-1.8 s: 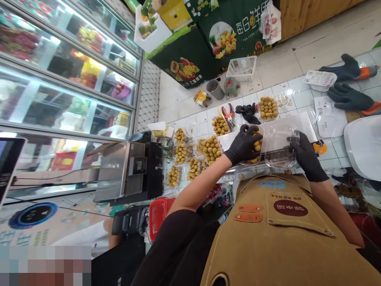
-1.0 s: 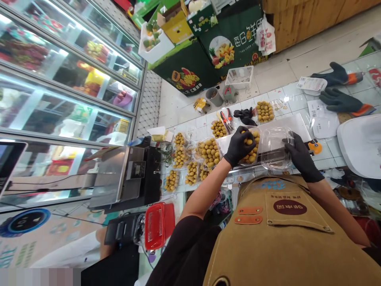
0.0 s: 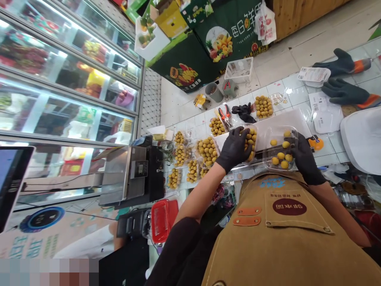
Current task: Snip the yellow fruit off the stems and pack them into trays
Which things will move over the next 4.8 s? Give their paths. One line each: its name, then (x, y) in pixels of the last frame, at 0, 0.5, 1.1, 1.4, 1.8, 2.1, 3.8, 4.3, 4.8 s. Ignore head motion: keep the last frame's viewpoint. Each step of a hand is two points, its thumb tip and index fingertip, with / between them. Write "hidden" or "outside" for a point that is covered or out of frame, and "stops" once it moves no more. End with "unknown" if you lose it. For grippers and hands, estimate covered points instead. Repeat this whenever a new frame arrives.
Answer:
clear plastic fruit tray: (279, 148) (277, 147) (275, 147) (278, 148) (279, 147) (278, 147) hidden (228, 142) (193, 155)
left hand: (253, 145)/(252, 131) (254, 148)/(256, 130) (249, 134)/(253, 131) (265, 132)/(270, 127) (268, 144)/(271, 135) (252, 156)/(256, 141) (272, 144)/(266, 131) (206, 152)/(210, 141) (176, 168)/(179, 159)
right hand: (289, 148)/(289, 134) (286, 146)/(286, 131) (283, 143)/(283, 130) (282, 143)/(284, 129) (286, 146)/(288, 130) (287, 145)/(289, 130) unknown

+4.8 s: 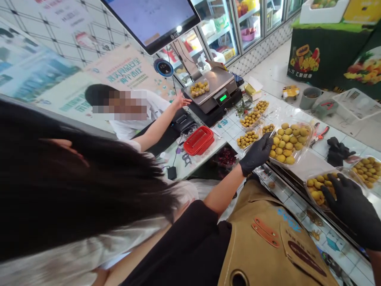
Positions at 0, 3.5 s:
clear plastic fruit tray: (290, 143) (283, 147)
clear plastic tray of yellow fruit: (326, 191) (281, 157)
left hand: (273, 138)/(275, 132) (208, 105)/(210, 106)

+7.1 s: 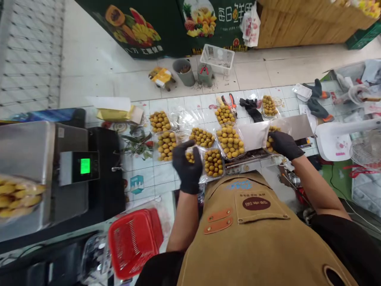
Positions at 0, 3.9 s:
right hand: (270, 143)/(268, 139) (273, 135)/(286, 126)

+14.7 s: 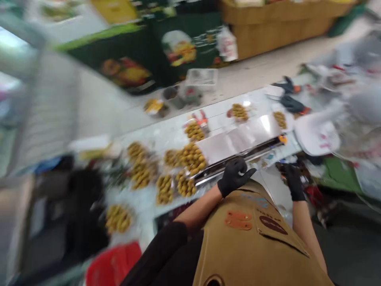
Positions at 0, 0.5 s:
left hand: (256, 170)/(245, 176) (278, 241)/(275, 238)
right hand: (286, 166)/(279, 169) (291, 269)/(288, 260)

